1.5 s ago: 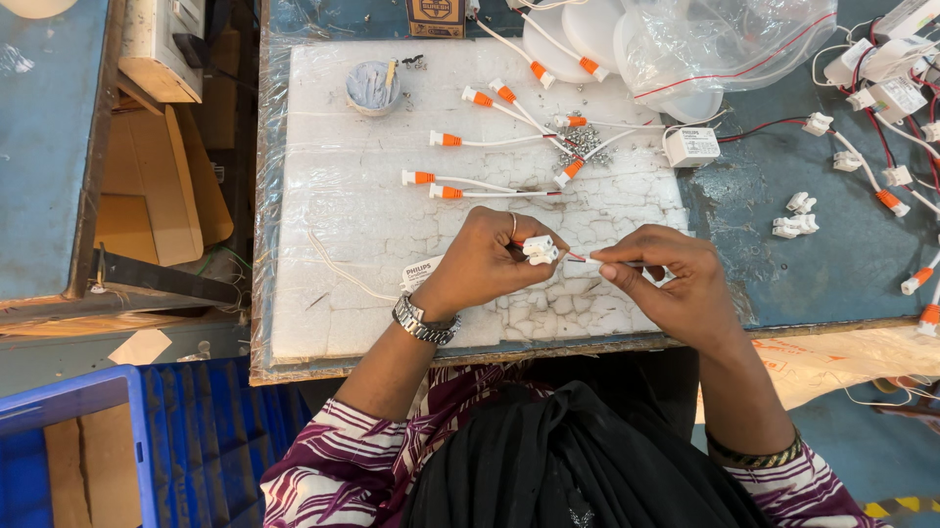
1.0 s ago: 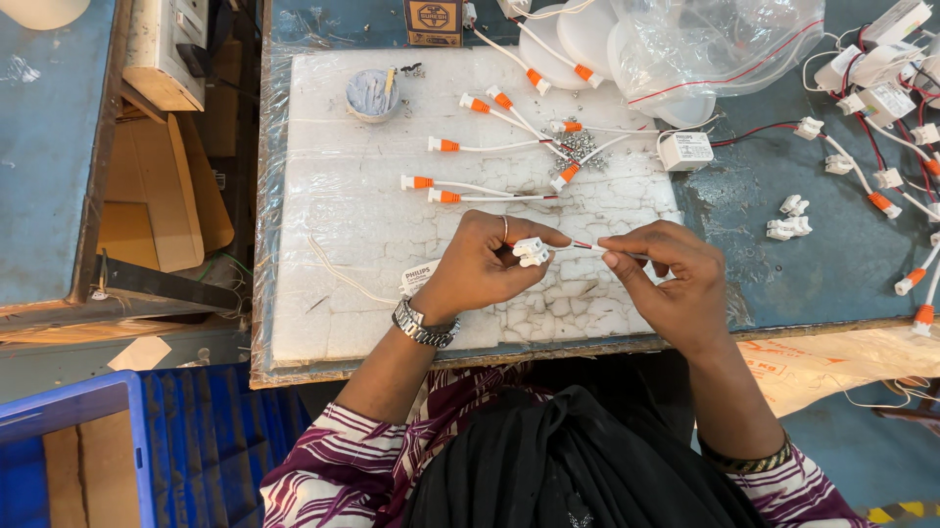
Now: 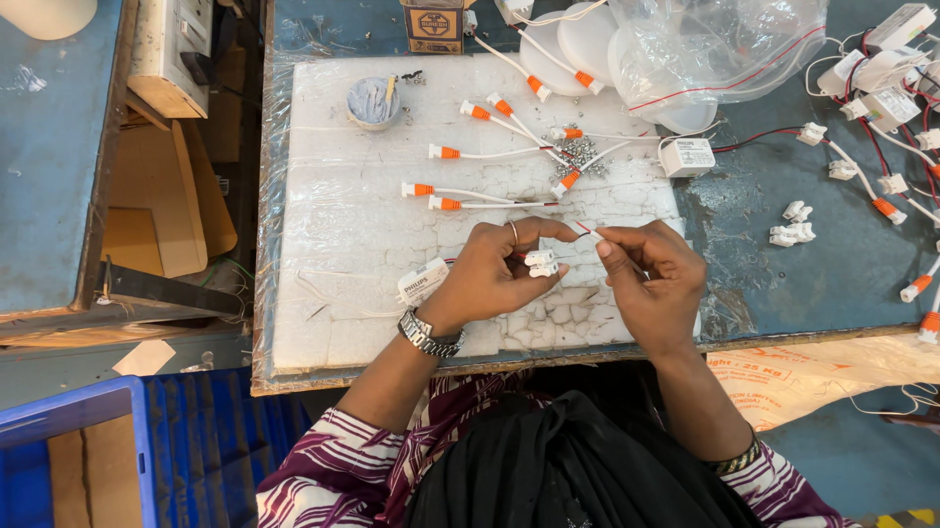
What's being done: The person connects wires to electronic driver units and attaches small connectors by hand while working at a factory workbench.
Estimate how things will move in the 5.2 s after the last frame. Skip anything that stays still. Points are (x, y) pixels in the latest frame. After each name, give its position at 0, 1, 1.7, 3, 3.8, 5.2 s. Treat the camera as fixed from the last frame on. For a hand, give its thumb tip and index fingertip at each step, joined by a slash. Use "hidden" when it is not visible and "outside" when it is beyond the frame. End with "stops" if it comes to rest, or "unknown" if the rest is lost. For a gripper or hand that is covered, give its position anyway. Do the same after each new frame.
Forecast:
white push terminal connector: (540, 263) (548, 282) (533, 256) (548, 261) stops
short white cable with orange plug: (623, 260) (610, 286) (638, 255) (627, 276) (621, 271) (654, 262)
left hand: (562, 276)/(569, 237) (576, 306)/(592, 236) (563, 291)/(554, 220) (564, 283)/(561, 262) stops
right hand: (602, 245)/(601, 233) (605, 263)/(597, 262) (610, 248)/(609, 238) (602, 269)/(603, 261) (589, 263)/(588, 250) (584, 273)/(586, 261)

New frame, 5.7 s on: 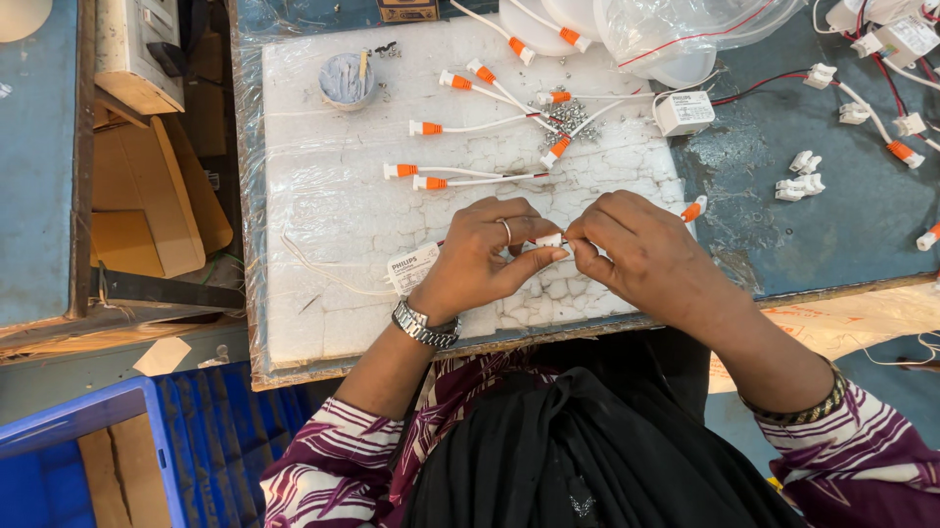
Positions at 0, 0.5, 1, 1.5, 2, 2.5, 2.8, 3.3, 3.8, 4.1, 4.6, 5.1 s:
short white cable with orange plug: (655, 226) (649, 222) (650, 221) (659, 221) (655, 219) (651, 219) (622, 248) (660, 219) (644, 221) (638, 219) (612, 252) (607, 258)
right hand: (571, 247)/(575, 235) (564, 251)/(566, 237) (568, 240)/(573, 228) (566, 241)/(575, 232) (562, 250)/(568, 239) (567, 256)/(569, 242) (574, 252)/(574, 239) (574, 239)/(571, 232) (567, 235)/(563, 228) (560, 229)/(567, 229) (570, 247)/(573, 240) (570, 251)/(580, 250)

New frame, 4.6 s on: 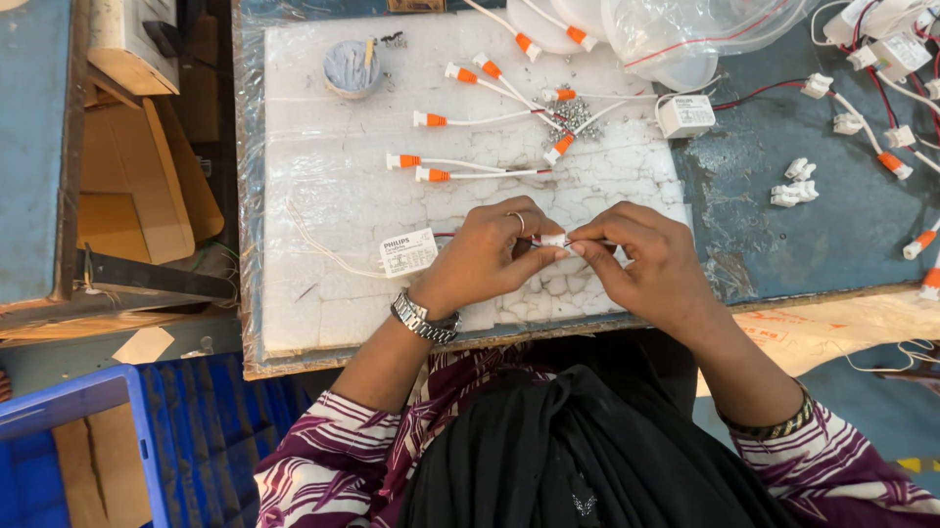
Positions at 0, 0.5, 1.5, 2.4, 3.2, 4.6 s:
white Philips LED driver: (408, 252) (408, 251) (402, 243) (444, 222) hidden hidden
white push terminal connector: (552, 241) (550, 243) (552, 238) (598, 184) hidden hidden
clear plastic zip bag: (705, 29) (705, 29) (705, 29) (705, 29) hidden (672, 4)
left hand: (563, 256)/(558, 235) (562, 258)/(557, 239) (542, 246)/(540, 226) (574, 274)/(567, 239) (554, 205)/(547, 151) (618, 159)/(619, 140)
right hand: (576, 244)/(580, 236) (576, 248)/(586, 247) (572, 246)/(567, 216) (605, 198)/(596, 180) (836, 141)/(861, 133) outside

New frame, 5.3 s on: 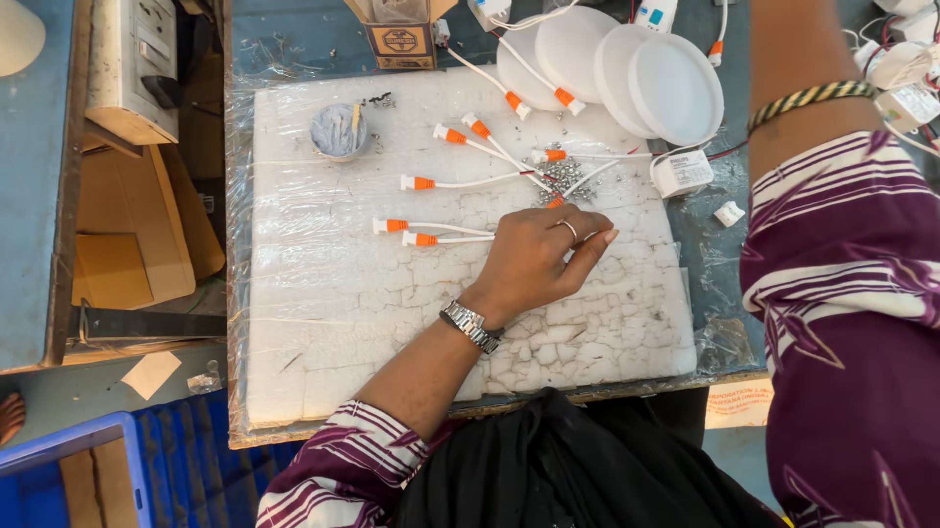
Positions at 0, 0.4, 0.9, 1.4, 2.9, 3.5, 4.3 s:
clear plastic zip bag: (688, 21) outside (710, 48) stops
white LED driver with red and black leads: hidden hidden (644, 175) (575, 333) (532, 402) (546, 403) (564, 413)
left hand: (610, 234)/(604, 233) (612, 236)/(607, 235) (573, 219)/(564, 185) (584, 353)/(566, 287) (519, 396)/(526, 360) (541, 410)/(541, 371) (564, 427)/(557, 387)
right hand: (701, 42)/(718, 15) (688, 20)/outside (725, 122)/(636, 92) (590, 326)/(587, 293) (616, 362)/(568, 328) (581, 350)/(576, 333) (619, 320)/(613, 316)

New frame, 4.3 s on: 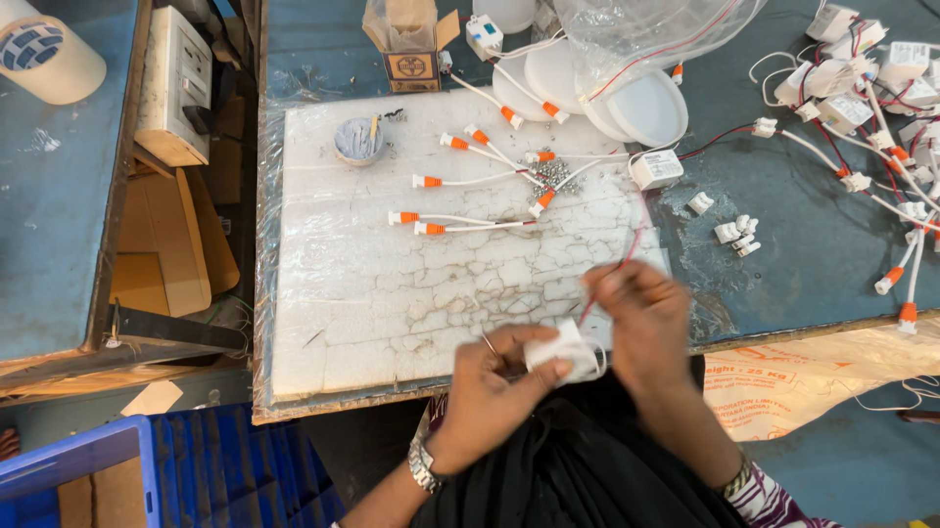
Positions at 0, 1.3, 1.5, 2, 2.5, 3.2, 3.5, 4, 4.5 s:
white LED driver with red and black leads: (562, 353) (524, 368) (524, 360) (479, 346) (442, 313) stops
left hand: (563, 367)/(556, 336) (526, 378)/(519, 350) (524, 376)/(518, 348) (477, 354)/(472, 325) (546, 246)/(538, 207) (539, 239)/(537, 244) (539, 238)/(535, 246) (541, 241)/(539, 247) (543, 241)/(542, 240)
right hand: (606, 276)/(602, 274) (616, 246)/(600, 245) (621, 232)/(610, 237) (579, 236)/(572, 238) (554, 235)/(546, 235) (570, 233)/(559, 234) (584, 231)/(565, 229) (569, 240)/(571, 226) (565, 241)/(569, 228)

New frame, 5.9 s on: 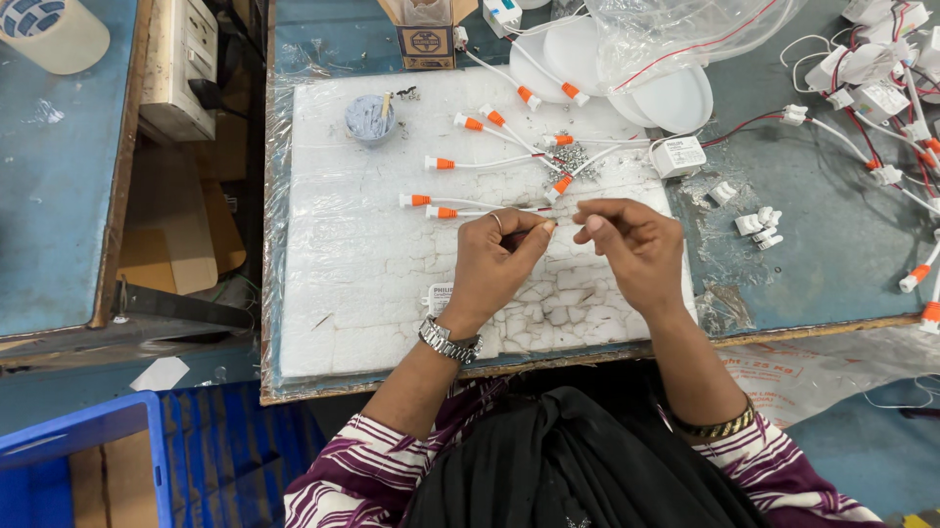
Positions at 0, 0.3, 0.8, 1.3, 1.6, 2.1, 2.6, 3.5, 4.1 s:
white push terminal connector: (723, 192) (723, 192) (723, 192) (723, 192) (723, 192) (723, 192) (723, 192) (723, 192) (697, 184)
right hand: (591, 219)/(583, 207) (577, 226)/(567, 223) (577, 227)/(566, 227) (571, 230)/(570, 230) (561, 224)/(571, 224) (580, 228)/(574, 235) (568, 232)/(563, 237) (604, 218)/(597, 210) (699, 194)/(714, 179)

